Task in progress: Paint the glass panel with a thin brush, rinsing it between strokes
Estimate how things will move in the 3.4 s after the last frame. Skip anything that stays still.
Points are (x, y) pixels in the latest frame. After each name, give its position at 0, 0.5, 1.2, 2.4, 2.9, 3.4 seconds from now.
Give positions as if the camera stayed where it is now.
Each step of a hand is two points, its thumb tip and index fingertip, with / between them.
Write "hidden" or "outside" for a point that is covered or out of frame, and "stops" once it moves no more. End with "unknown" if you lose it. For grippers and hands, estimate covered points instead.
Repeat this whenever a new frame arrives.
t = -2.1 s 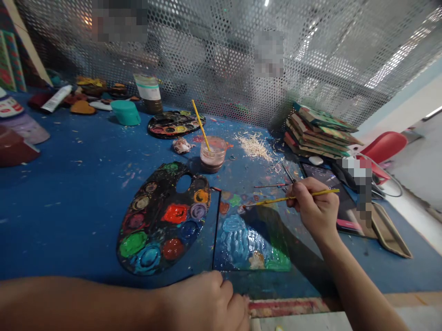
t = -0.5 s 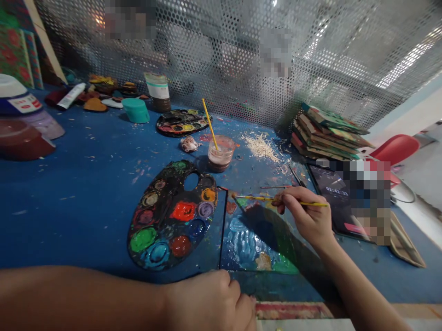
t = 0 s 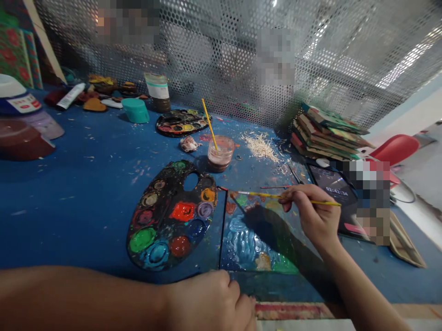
thin yellow paintbrush: (285, 198) (275, 126) (225, 132) (221, 169) (299, 175) (336, 152)
left hand: (232, 325)/(245, 315) (239, 317)/(241, 316) (243, 316)/(248, 311) (242, 315)/(246, 310) unknown
right hand: (291, 192)/(285, 199) (276, 111)/(276, 126) (218, 128)/(226, 136) (214, 170)/(220, 176) (294, 180)/(292, 175) (331, 162)/(329, 153)

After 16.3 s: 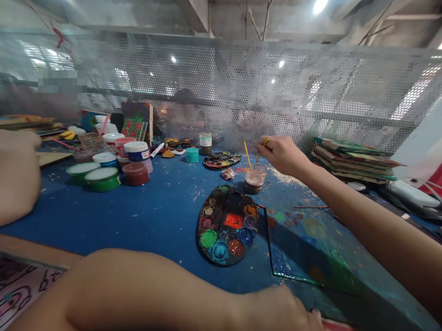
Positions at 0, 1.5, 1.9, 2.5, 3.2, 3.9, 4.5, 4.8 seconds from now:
thin yellow paintbrush: (261, 151) (357, 179) (352, 178) (340, 165) (298, 157) (335, 190) (328, 194) (326, 194)
right hand: (256, 147)/(259, 156) (376, 179)/(376, 187) (370, 172)/(368, 182) (347, 162)/(345, 163) (307, 154)/(309, 154) (331, 185)/(344, 191) (321, 187)/(337, 195) (319, 188)/(333, 196)

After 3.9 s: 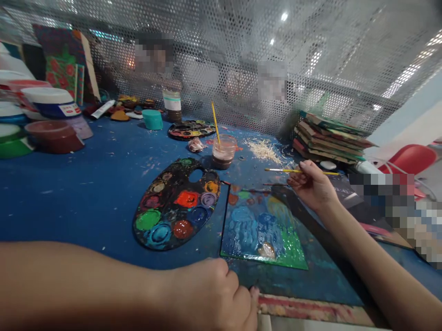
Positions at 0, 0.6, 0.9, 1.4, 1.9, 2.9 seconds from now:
thin yellow paintbrush: (301, 171) (294, 175) (292, 175) (298, 167) (295, 162) (263, 97)
right hand: (298, 165)/(310, 173) (289, 167)/(303, 177) (286, 168)/(299, 177) (317, 146)/(300, 164) (294, 160)/(295, 160) (237, 104)/(239, 113)

